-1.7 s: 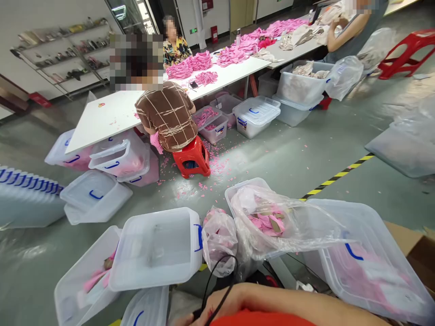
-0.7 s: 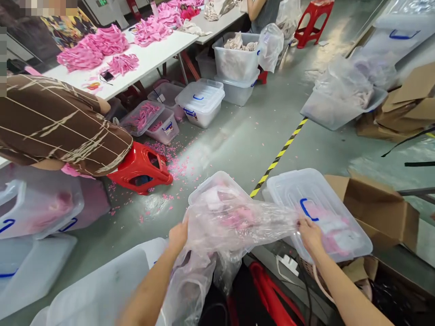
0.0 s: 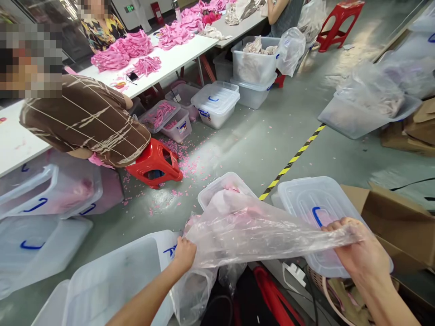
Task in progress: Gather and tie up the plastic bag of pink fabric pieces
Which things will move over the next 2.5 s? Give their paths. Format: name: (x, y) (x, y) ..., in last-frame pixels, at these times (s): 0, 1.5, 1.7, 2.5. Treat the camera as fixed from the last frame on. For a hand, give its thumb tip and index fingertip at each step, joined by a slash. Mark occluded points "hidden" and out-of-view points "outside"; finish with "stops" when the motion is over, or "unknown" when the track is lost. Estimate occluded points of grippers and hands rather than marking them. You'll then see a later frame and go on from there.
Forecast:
large clear plastic bag of pink fabric pieces: (245, 231) (239, 245) (241, 246) (234, 247)
left hand: (192, 249)/(195, 247) (245, 302)/(242, 298) unknown
right hand: (348, 222)/(351, 234) (240, 268)/(234, 274) (239, 278)/(227, 271) (236, 263)/(249, 276)

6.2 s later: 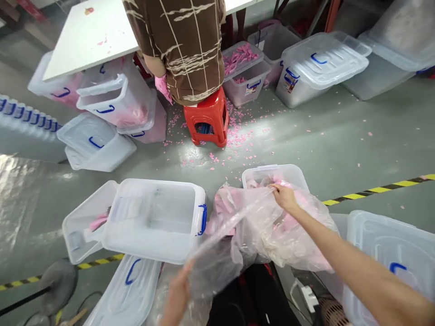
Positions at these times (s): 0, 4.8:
large clear plastic bag of pink fabric pieces: (268, 231) outside
right hand: (276, 189)/(269, 187) outside

